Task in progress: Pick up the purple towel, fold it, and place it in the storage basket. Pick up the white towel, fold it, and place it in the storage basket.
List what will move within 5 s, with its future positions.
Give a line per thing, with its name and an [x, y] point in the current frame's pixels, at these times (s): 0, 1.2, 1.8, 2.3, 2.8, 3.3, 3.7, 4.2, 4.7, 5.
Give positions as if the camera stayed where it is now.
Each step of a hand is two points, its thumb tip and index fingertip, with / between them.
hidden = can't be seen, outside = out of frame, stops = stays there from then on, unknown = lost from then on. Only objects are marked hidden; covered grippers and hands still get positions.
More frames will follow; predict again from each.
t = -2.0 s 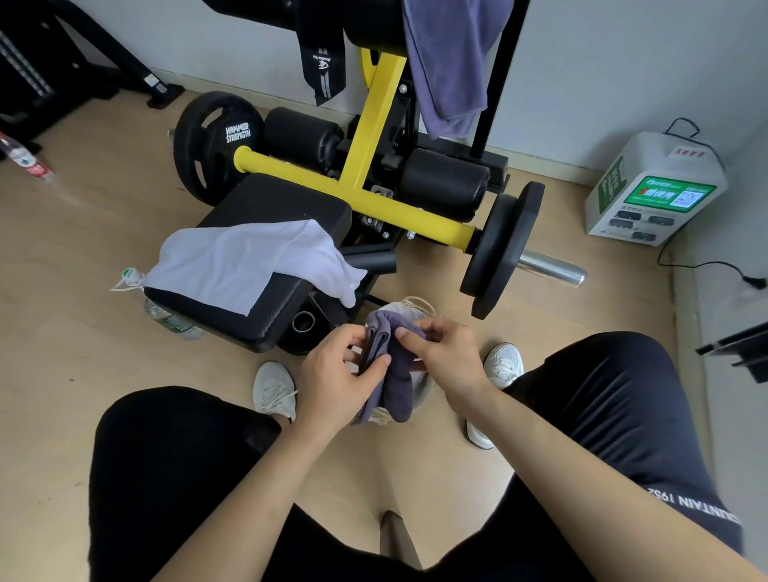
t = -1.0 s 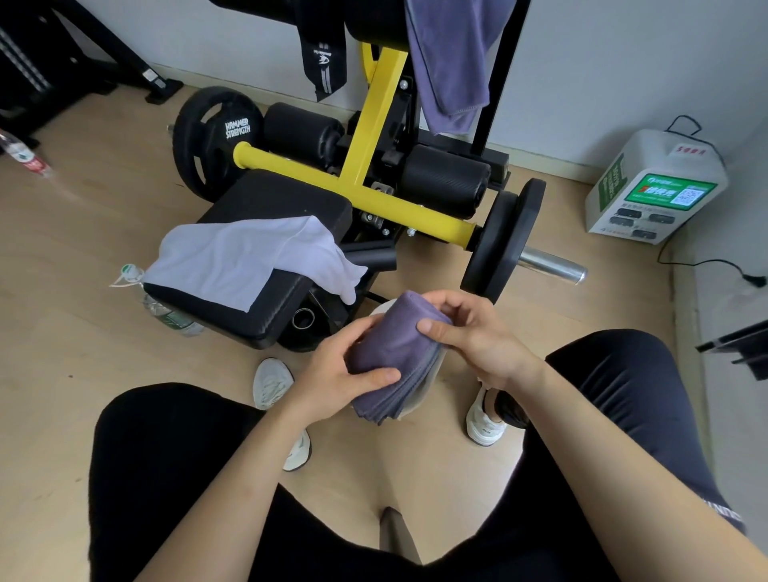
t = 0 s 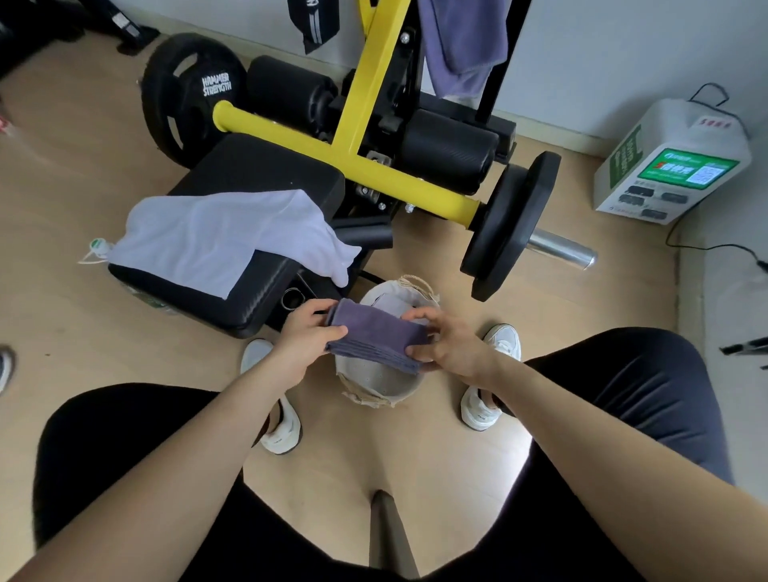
purple towel: [377, 336] [369, 375] [369, 371] [389, 376] stops
white towel: [228, 238] [228, 238] [228, 238] [228, 238] [234, 235] [214, 246] [304, 300] [345, 361] [363, 370] [377, 396]
left hand: [344, 332]/[338, 306] [342, 361]/[344, 349] [340, 355]/[338, 344] [354, 347]/[356, 339] [258, 262]/[229, 240] [216, 251]/[223, 253] [225, 247]/[245, 252] [229, 302]/[245, 303] [343, 343]/[347, 321] [374, 365]/[373, 370]
right hand: [407, 353]/[401, 324] [397, 394]/[372, 364] [392, 383]/[371, 352] [392, 323]/[390, 322] [304, 237]/[306, 215] [277, 254]/[280, 231] [356, 328]/[369, 302] [443, 371]/[454, 367] [401, 348]/[401, 350] [384, 369]/[392, 372]

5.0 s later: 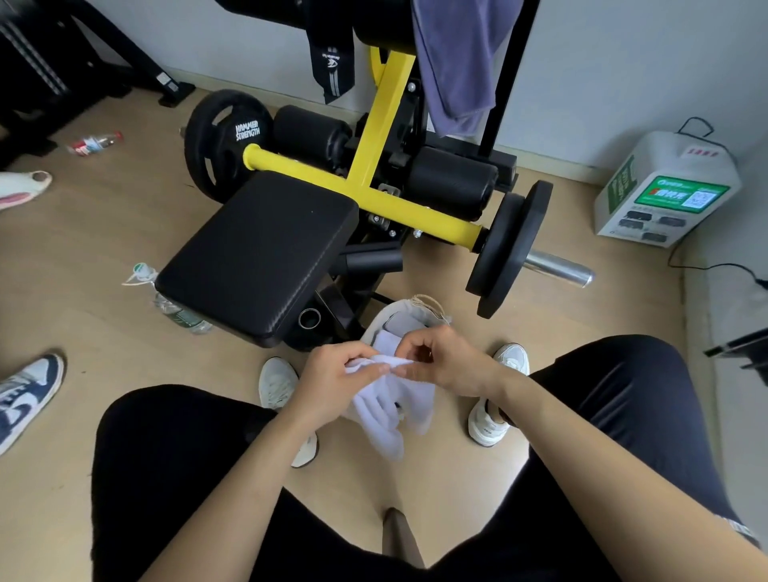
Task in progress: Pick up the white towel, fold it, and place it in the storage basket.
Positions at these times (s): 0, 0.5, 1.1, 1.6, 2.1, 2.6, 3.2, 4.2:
white towel: [388, 398] [358, 342] [399, 364] [378, 369] [380, 376] [379, 380] [364, 348] [376, 325]
left hand: [384, 366]/[383, 369] [301, 320]/[307, 323] [350, 327]/[359, 327] [366, 328]/[370, 319] [365, 331]/[372, 317] [366, 337]/[370, 334] [295, 309]/[305, 305] [282, 305]/[288, 294]
right hand: [393, 369]/[401, 372] [439, 332]/[448, 338] [426, 302]/[427, 312] [390, 324]/[382, 324] [388, 342]/[366, 323] [380, 353]/[387, 348] [444, 340]/[446, 335] [475, 288]/[475, 290]

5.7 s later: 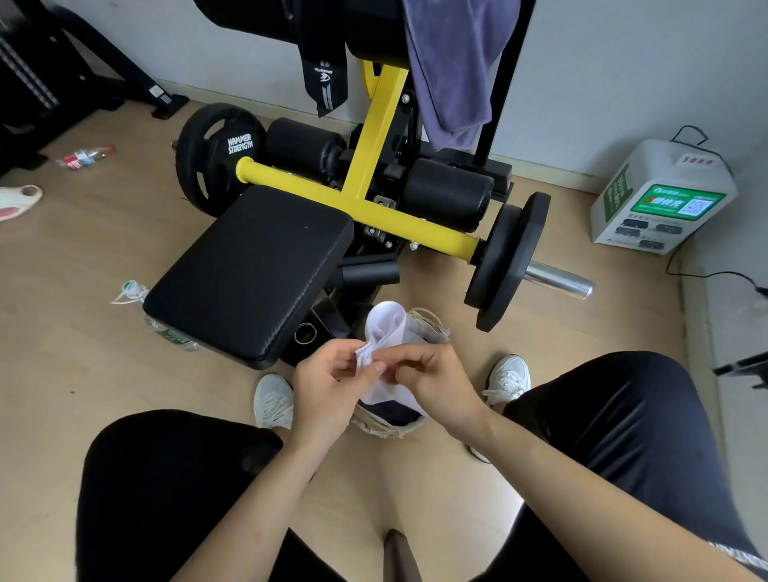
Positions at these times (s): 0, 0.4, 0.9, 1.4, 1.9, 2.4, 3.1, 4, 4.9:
white towel: [384, 358] [367, 392] [360, 390] [369, 394] [392, 383] [395, 388] [389, 387] [348, 353] [349, 358]
left hand: [378, 366]/[373, 349] [351, 363]/[354, 351] [335, 370]/[343, 361] [331, 369]/[340, 359] [335, 364]/[339, 356] [397, 384]/[392, 363] [383, 360]/[383, 355] [312, 324]/[315, 316] [261, 318]/[266, 315]
right hand: [397, 373]/[372, 361] [424, 371]/[390, 351] [428, 371]/[404, 351] [422, 364]/[407, 361] [419, 361]/[423, 352] [402, 368]/[395, 341] [397, 375]/[394, 361] [422, 382]/[416, 366] [427, 380]/[428, 371]

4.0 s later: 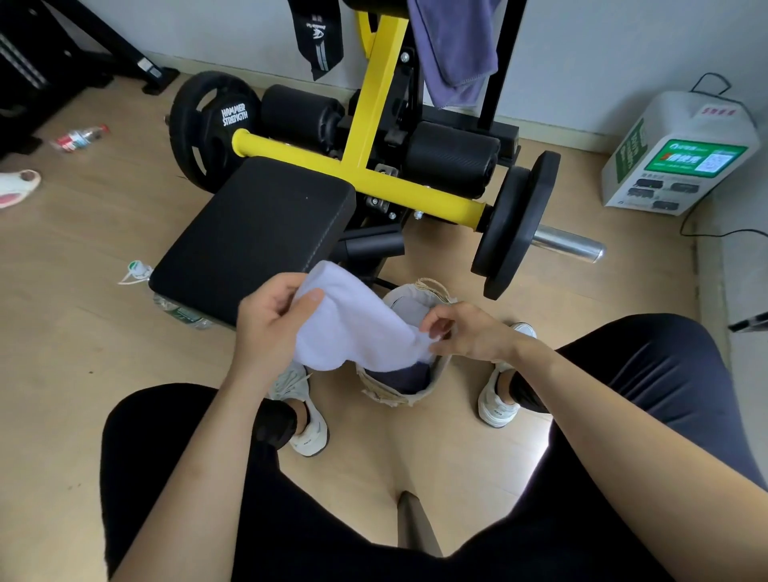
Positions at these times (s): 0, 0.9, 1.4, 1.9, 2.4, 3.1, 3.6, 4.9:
white towel: [354, 322] [354, 328] [384, 310] [395, 332] [376, 320] [382, 311] [389, 341] [392, 335]
left hand: [317, 292]/[319, 285] [266, 288]/[270, 286] [302, 301]/[301, 304] [382, 314]/[379, 309] [367, 317]/[362, 301] [352, 314]/[328, 272] [378, 378]/[370, 305] [372, 321]/[344, 297]
right hand: [429, 349]/[423, 333] [435, 346]/[436, 338] [453, 270]/[450, 272] [402, 310]/[391, 302] [409, 318]/[390, 298] [419, 304]/[408, 265] [409, 375]/[393, 303] [399, 375]/[380, 315]

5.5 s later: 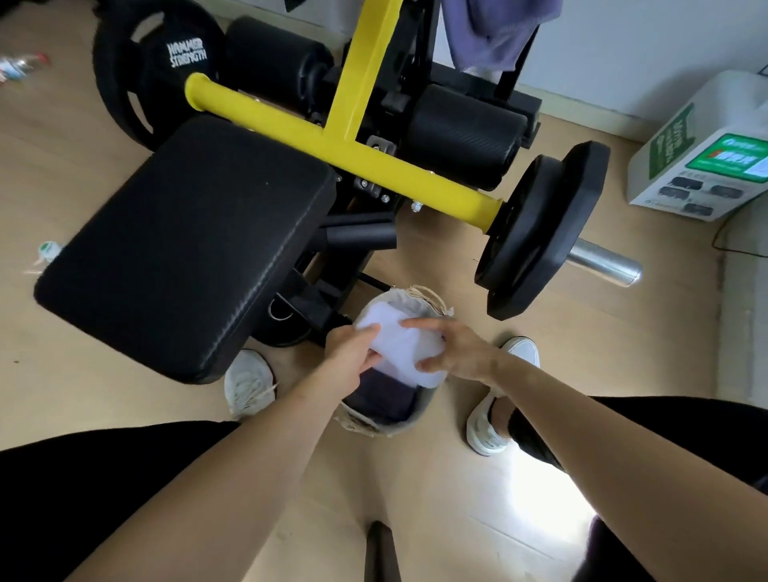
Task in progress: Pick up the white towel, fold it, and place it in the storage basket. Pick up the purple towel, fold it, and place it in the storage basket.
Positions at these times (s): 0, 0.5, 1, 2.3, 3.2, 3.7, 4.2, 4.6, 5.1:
white towel: [402, 343] [399, 319] stops
purple towel: [494, 30] [494, 30] [494, 30] [494, 30] outside outside [379, 319] [338, 400] [341, 412]
left hand: [379, 328]/[377, 331] [387, 315]/[378, 321] [378, 342]/[369, 323] [351, 360]/[354, 335] outside outside [419, 191]/[436, 206] [333, 386]/[353, 390] [290, 402]/[304, 398]
right hand: [416, 370]/[399, 326] [430, 345]/[412, 319] [392, 371]/[391, 325] [417, 356]/[416, 352] outside outside [504, 254]/[511, 216] [371, 442]/[391, 426] [407, 446]/[403, 446]

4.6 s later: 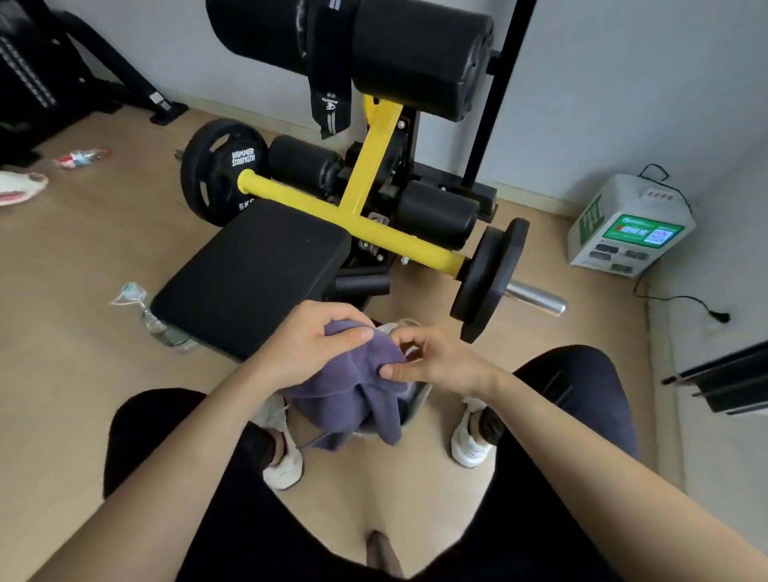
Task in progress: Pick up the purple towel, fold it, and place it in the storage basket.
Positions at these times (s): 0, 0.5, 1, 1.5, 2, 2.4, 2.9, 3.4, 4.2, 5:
purple towel: [352, 384] [350, 407] [375, 387] [376, 381] [345, 388] [358, 369] [367, 423] [365, 413] [348, 403] [380, 423]
left hand: [365, 330]/[375, 332] [328, 366]/[337, 363] [344, 369]/[345, 368] [323, 348]/[331, 334] [271, 328]/[283, 328] [282, 339]/[289, 333] [378, 389]/[375, 381] [354, 391]/[353, 384] [330, 365]/[327, 372] [361, 390]/[369, 382]
right hand: [383, 368]/[393, 364] [401, 403]/[398, 402] [401, 370]/[392, 357] [398, 352]/[393, 354] [402, 390]/[415, 389] [422, 383]/[431, 378] [391, 394]/[395, 388] [388, 392]/[391, 389] [407, 393]/[410, 391] [373, 394]/[360, 379]

